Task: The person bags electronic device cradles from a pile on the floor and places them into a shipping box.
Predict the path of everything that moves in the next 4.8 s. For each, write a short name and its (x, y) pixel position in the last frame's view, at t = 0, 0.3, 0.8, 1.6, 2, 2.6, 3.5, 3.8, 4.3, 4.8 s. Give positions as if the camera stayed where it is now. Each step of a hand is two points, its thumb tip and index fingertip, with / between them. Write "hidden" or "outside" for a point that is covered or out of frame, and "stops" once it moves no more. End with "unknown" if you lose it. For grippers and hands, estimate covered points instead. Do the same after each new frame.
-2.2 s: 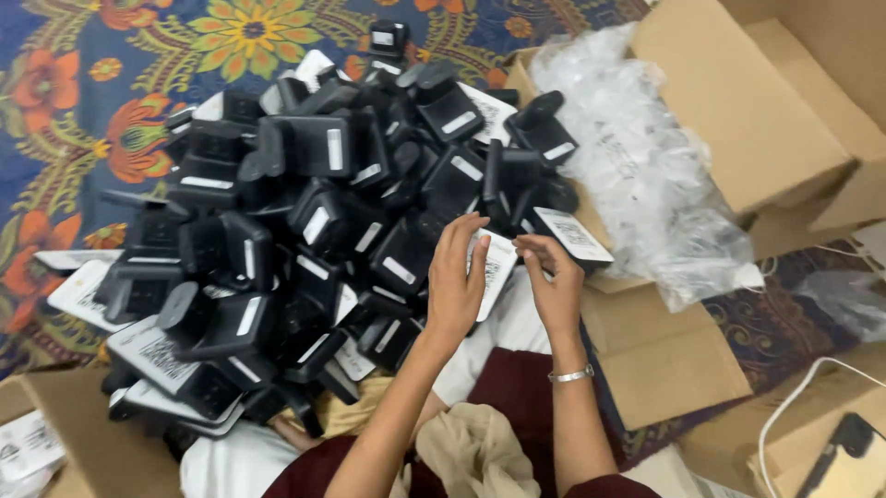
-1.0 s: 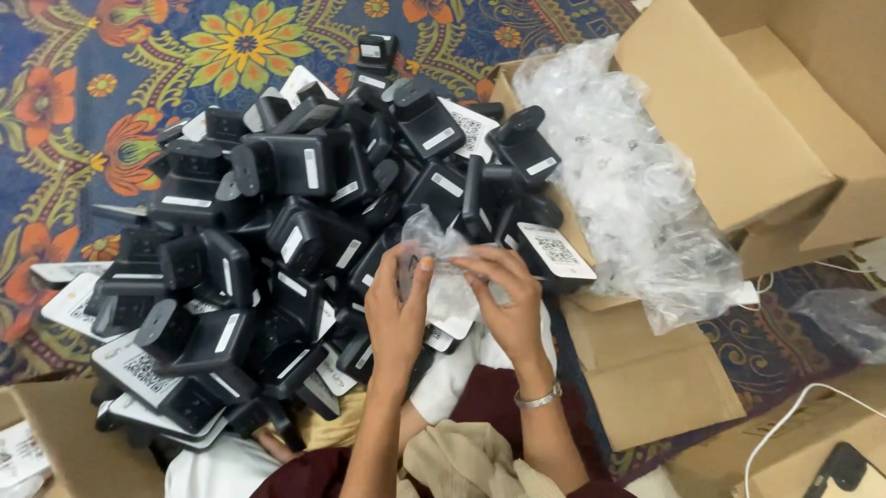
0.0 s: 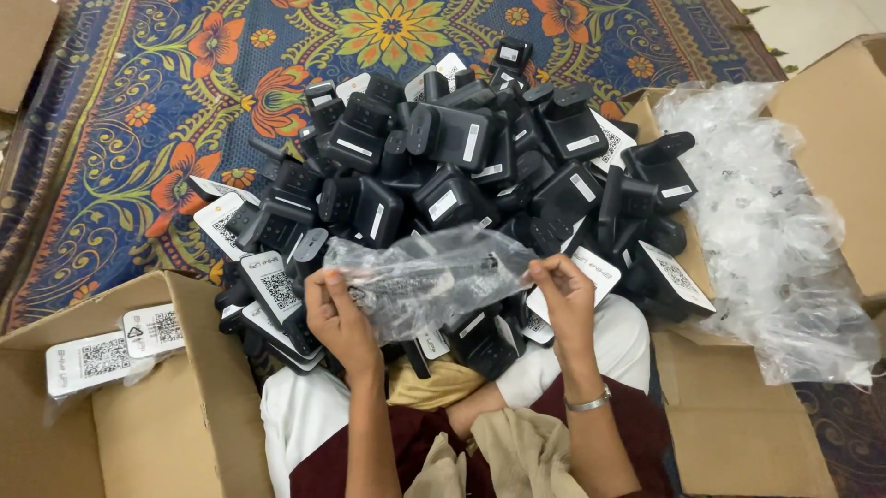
black cradle with white QR-code face: (584, 282) (584, 282) (584, 282) (584, 282) (584, 282) (562, 285) (647, 259) (578, 303) (526, 298) (467, 314)
clear plastic bag: (429, 281) (439, 288) (470, 298) (470, 280) (461, 252) (456, 263) (468, 268) (473, 286) (434, 302) (446, 311)
left hand: (334, 275)/(349, 274) (353, 270)/(354, 270) (388, 270)/(395, 258) (385, 262)/(380, 274) (520, 293)/(476, 255) (509, 294)/(516, 283) (476, 282)/(482, 246) (471, 299)/(485, 256) (462, 310)/(475, 255) (523, 333)/(542, 271)
right hand: (526, 268)/(524, 279) (553, 282)/(509, 276) (571, 269)/(540, 237) (578, 283)/(560, 250) (582, 279)/(539, 237) (576, 294)/(595, 306) (698, 272)/(681, 257) (633, 269)/(595, 257) (570, 284)/(554, 281) (531, 325)/(516, 304)

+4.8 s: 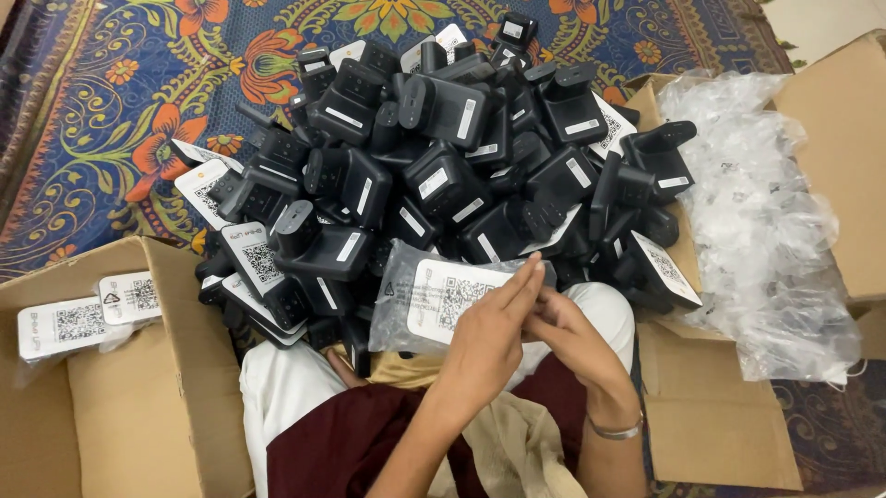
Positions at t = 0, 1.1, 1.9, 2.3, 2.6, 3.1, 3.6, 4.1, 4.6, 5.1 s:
black cradle with white QR-code face: (458, 302) (420, 276) (432, 279) (434, 280) (432, 282) (435, 289) (445, 297) (461, 294) (447, 291) (374, 252)
clear plastic bag: (436, 297) (423, 258) (437, 256) (433, 245) (431, 247) (438, 266) (445, 280) (461, 288) (444, 295) (371, 249)
left hand: (514, 324)/(536, 262) (391, 228)/(409, 203) (400, 201)/(423, 186) (384, 186)/(383, 179) (397, 222)/(374, 188) (422, 228)/(428, 227) (433, 258)/(432, 235) (469, 268)/(450, 237) (451, 265)/(424, 259) (338, 274)/(343, 264)
right hand: (522, 315)/(508, 294) (425, 248)/(422, 234) (491, 238)/(489, 221) (500, 195)/(505, 168) (457, 239)/(464, 208) (471, 247)/(457, 242) (447, 247)/(433, 235) (441, 250)/(432, 236) (476, 234)/(481, 221) (381, 295)/(398, 243)

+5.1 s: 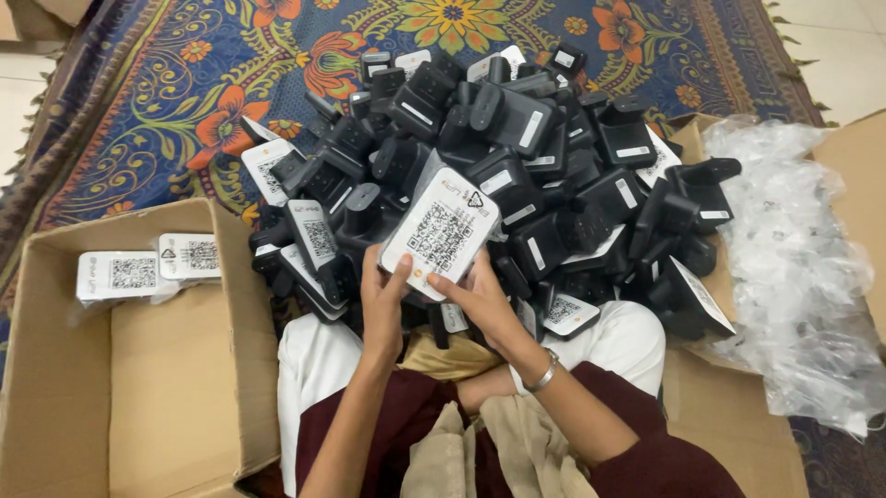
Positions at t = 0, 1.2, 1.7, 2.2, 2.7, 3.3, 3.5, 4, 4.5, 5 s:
black cradle with white QR-code face: (440, 235) (93, 293) (112, 297) (114, 318) stops
clear plastic bag: (438, 232) (88, 296) (108, 300) (109, 322) stops
clear plastic bag: hidden hidden hidden hidden hidden (815, 347) (815, 347) (820, 336) (588, 226) (462, 246)
left hand: (396, 254)/(399, 245) (154, 300)/(118, 312) (163, 303)/(142, 318) (176, 300)/(157, 313) (309, 251)/(292, 238) (641, 298)/(647, 268) (682, 319)/(693, 292) (701, 327)/(709, 304) (526, 227)/(530, 227) (404, 244)/(415, 260)
right hand: (434, 279)/(452, 233) (222, 327)/(209, 327) (219, 314)/(211, 321) (229, 325)/(206, 326) (315, 319)/(309, 305) (657, 288)/(656, 277) (723, 306)/(736, 293) (771, 353)/(792, 348) (535, 292)/(535, 270) (559, 252)/(556, 234)

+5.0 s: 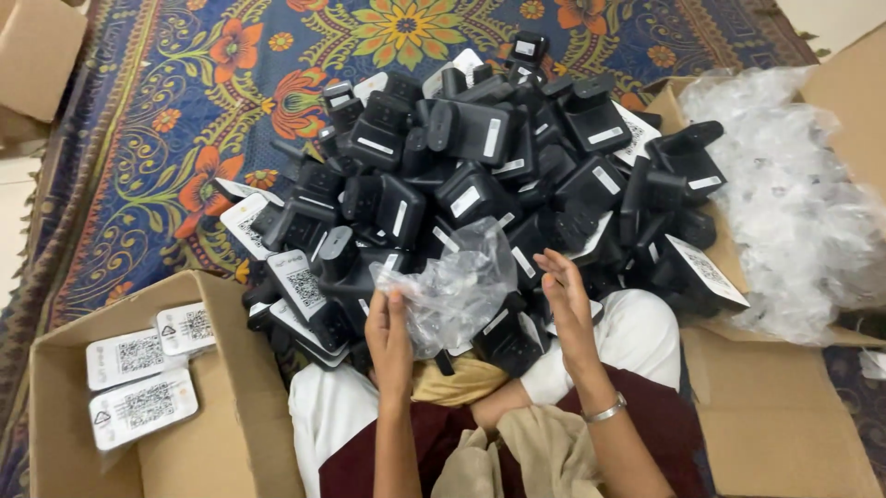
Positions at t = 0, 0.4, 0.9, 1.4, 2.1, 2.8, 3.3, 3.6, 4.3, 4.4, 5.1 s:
black cradle with white QR-code face: (509, 340) (509, 340) (509, 340) (509, 340) (509, 340) (509, 340) (522, 335) (532, 333) (593, 335) (578, 331) (524, 301)
clear plastic bag: (450, 286) (418, 323) (450, 328) (467, 348) (458, 313) (464, 318) (477, 330) (476, 328) (461, 334) (475, 343) (491, 287)
left hand: (392, 293)/(407, 305) (326, 312)/(340, 312) (349, 303)/(358, 303) (378, 292)/(388, 293) (452, 300)/(410, 281) (454, 302)/(461, 296) (433, 303)/(440, 285) (429, 302)/(434, 283) (487, 302)/(497, 263) (496, 305)/(510, 263) (552, 341)/(574, 282)
right hand: (549, 274)/(545, 251) (533, 286)/(527, 300) (543, 337)/(481, 279) (496, 338)/(449, 338) (497, 334)/(510, 259) (537, 314)/(540, 306) (525, 326)/(537, 306) (540, 323)/(548, 301) (638, 283)/(608, 282) (623, 282)/(594, 281) (583, 305)/(571, 287)

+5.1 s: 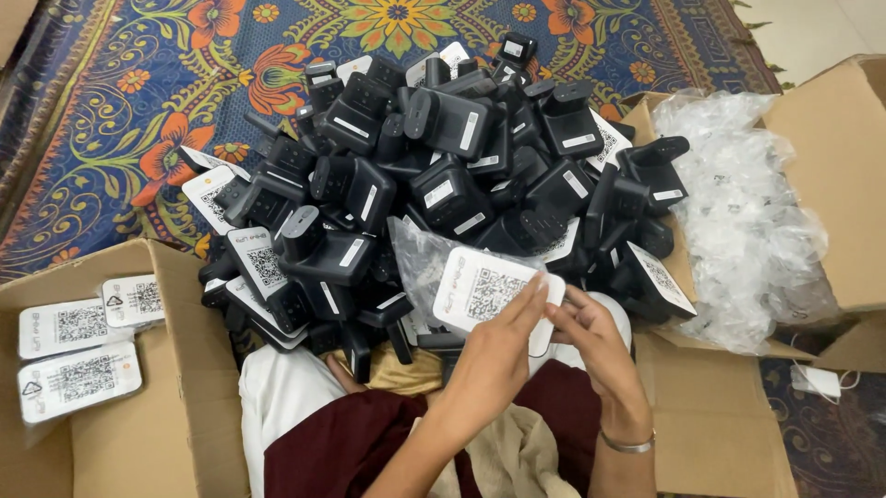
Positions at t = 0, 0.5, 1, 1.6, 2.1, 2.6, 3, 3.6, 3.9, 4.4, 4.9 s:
black cradle with white QR-code face: (496, 297) (453, 306) (437, 309) (424, 330) (393, 333) (397, 332) (408, 333) (432, 327) (443, 338) (444, 342) (438, 344)
clear plastic bag: (464, 281) (460, 291) (432, 293) (406, 312) (375, 314) (391, 306) (400, 310) (440, 311) (442, 322) (441, 332) (434, 343)
left hand: (519, 339)/(546, 282) (502, 325)/(524, 265) (406, 273)/(422, 243) (374, 279)/(378, 272) (359, 276)/(358, 272) (370, 276)/(364, 271) (370, 247)/(365, 245) (430, 281)/(428, 266) (449, 306)/(432, 272) (450, 313)/(432, 265) (442, 305)/(422, 301)
right hand: (553, 306)/(543, 288) (503, 306)/(504, 292) (439, 279)/(448, 269) (410, 307)/(401, 288) (396, 289)/(401, 291) (449, 279)/(465, 230) (444, 282)/(432, 277) (474, 264)/(467, 258) (440, 272)/(440, 248) (444, 280)/(441, 276) (451, 276)/(430, 284)

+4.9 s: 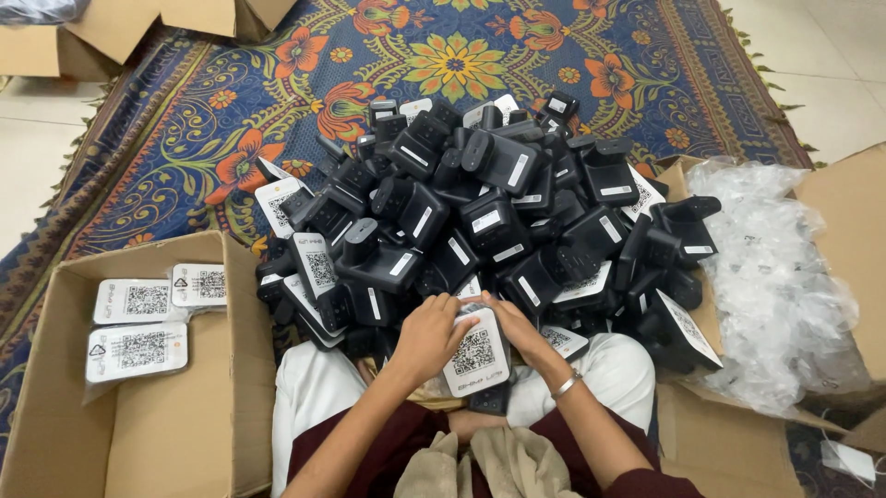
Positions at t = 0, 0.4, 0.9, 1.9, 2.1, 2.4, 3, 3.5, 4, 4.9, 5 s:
black cradle with white QR-code face: (473, 351) (328, 292) (227, 338) (184, 314) (187, 316) (180, 322) (211, 305) stops
clear plastic bag: (473, 346) (334, 294) (223, 335) (182, 315) (185, 317) (178, 323) (208, 309) stops
clear plastic bag: hidden hidden hidden hidden hidden hidden hidden (756, 330) (761, 331) (480, 314) (466, 303)
left hand: (475, 320)/(455, 315) (308, 297)/(332, 299) (315, 366)/(306, 350) (243, 326)/(233, 326) (242, 328)/(230, 327) (229, 329)/(224, 322) (408, 253)/(398, 239) (672, 311)/(679, 296) (630, 302)/(629, 290) (439, 281)/(430, 277) (400, 270)/(398, 274)
right hand: (483, 295)/(462, 302) (455, 276)/(446, 266) (323, 333)/(324, 299) (210, 365)/(209, 348) (216, 369)/(215, 352) (213, 376)/(211, 356) (427, 340)/(421, 309) (715, 337)/(732, 325) (754, 341)/(766, 337) (523, 315)/(521, 290) (549, 299)/(554, 277)

